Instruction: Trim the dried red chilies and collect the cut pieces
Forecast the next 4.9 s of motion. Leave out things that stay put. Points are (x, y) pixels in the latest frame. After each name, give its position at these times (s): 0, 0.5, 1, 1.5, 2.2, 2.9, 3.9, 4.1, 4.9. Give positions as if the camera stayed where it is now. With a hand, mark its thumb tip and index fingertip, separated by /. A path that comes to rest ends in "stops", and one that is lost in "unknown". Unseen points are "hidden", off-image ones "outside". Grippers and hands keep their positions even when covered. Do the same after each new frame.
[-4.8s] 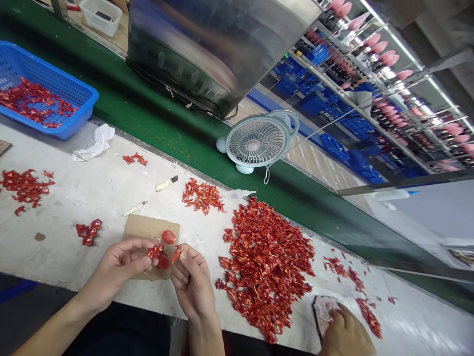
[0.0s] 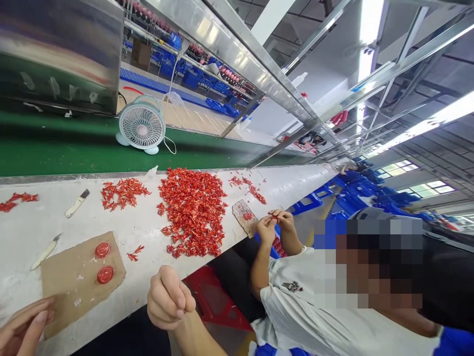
right hand: (187, 313)/(167, 304) (174, 293)/(175, 300) (133, 327)/(130, 327) (115, 328)/(123, 340) (120, 321)/(135, 334) (119, 320)/(132, 335) (115, 324)/(131, 338) (105, 328)/(121, 340) (147, 176)/(152, 179)

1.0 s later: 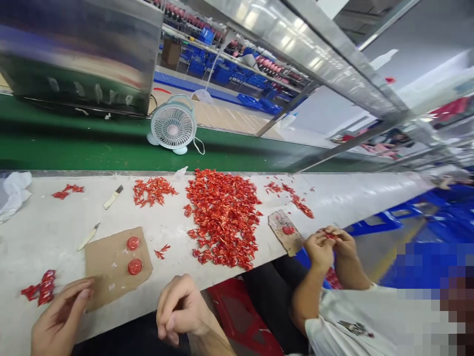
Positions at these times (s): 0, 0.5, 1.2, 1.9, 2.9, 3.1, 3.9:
left hand: (85, 295)/(88, 286) (136, 326)/(145, 325) (140, 315)/(151, 321) (142, 316)/(153, 318) (142, 320)/(150, 327) (136, 312)/(139, 329) (92, 308)/(92, 306)
right hand: (163, 326)/(159, 324) (145, 321)/(150, 333) (150, 315)/(162, 331) (149, 314)/(159, 331) (145, 316)/(158, 334) (136, 319)/(149, 333) (174, 175)/(179, 178)

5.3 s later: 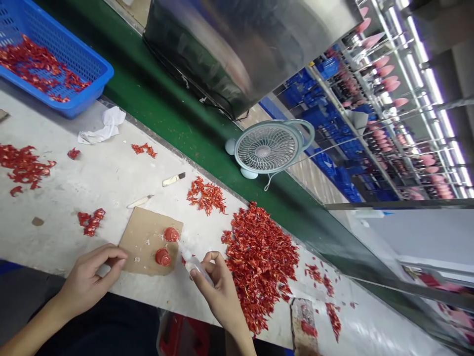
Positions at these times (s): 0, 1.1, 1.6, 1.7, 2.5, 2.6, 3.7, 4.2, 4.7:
small clear glue bottle: (196, 267) (195, 266) (199, 269) (199, 270) (198, 270) (198, 270) (254, 193) stops
right hand: (193, 268)/(205, 267) (192, 269)/(206, 272) (198, 271)/(209, 276) (197, 270)/(210, 276) unknown

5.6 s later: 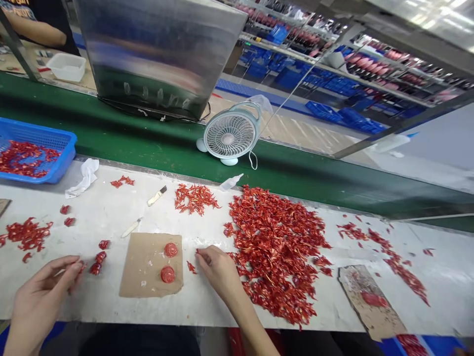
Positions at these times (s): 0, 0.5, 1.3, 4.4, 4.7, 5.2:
round red piece: (79, 264) (127, 279) (160, 272) (37, 209) stops
thin red sliver: (197, 251) (177, 253) (169, 270) hidden hidden hidden
round red piece: (96, 268) (96, 268) (96, 268) (96, 268) (101, 270) (97, 278)
left hand: (82, 262)/(77, 260) (127, 279)/(125, 280) (158, 276)/(159, 265) (102, 286)/(102, 274) (105, 279)/(102, 270) (104, 281)/(105, 273)
right hand: (201, 254)/(197, 259) (182, 258)/(182, 257) (170, 268)/(174, 275) (206, 278)/(186, 272) (196, 274)/(187, 269) (199, 268)/(189, 267)

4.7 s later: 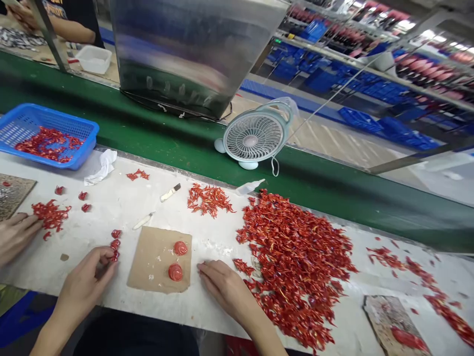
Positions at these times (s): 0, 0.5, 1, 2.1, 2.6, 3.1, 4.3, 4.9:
round red piece: (114, 256) (111, 263) (115, 282) (157, 270) (162, 275) (156, 279) (167, 273) (182, 274)
thin red sliver: (199, 268) (202, 263) (188, 250) (182, 268) (173, 274) (183, 272) (172, 267) (188, 269)
left hand: (116, 265)/(113, 257) (115, 267)/(116, 260) (115, 282)/(115, 278) (155, 275)/(160, 261) (157, 274)/(161, 269) (163, 280)/(160, 272) (160, 274)/(162, 263) (168, 280)/(172, 263)
right hand: (205, 275)/(195, 268) (209, 269)/(199, 267) (187, 250)/(189, 255) (182, 265)/(183, 273) (174, 276)/(176, 281) (183, 275)/(185, 281) (171, 271)/(172, 275) (190, 276)/(193, 271)

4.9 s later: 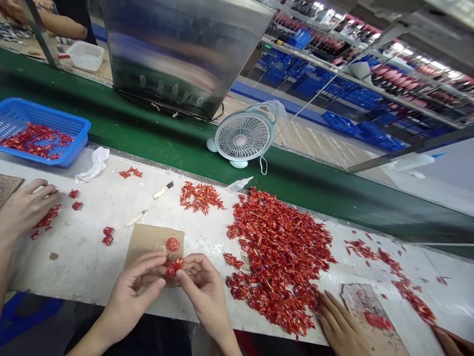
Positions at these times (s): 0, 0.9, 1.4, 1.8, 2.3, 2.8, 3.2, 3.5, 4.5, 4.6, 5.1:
bunch of thin red slivers: hidden hidden (202, 203) (202, 217) (200, 241) (199, 244) (194, 255) (199, 270) stops
round red piece: hidden hidden hidden hidden hidden hidden hidden (76, 239) (89, 253) (83, 256) (91, 263)
round red piece: hidden hidden hidden (73, 232) (81, 227) (88, 230) (87, 229) (84, 237) stops
right hand: (181, 269)/(184, 265) (216, 245)/(217, 243) (202, 211)/(202, 199) (204, 223)/(198, 215) (213, 240)/(203, 232) (210, 243)/(199, 238) (201, 263)/(192, 258) (203, 252)/(199, 254) (208, 235)/(205, 240) (209, 235)/(207, 239) (211, 239)/(208, 242)

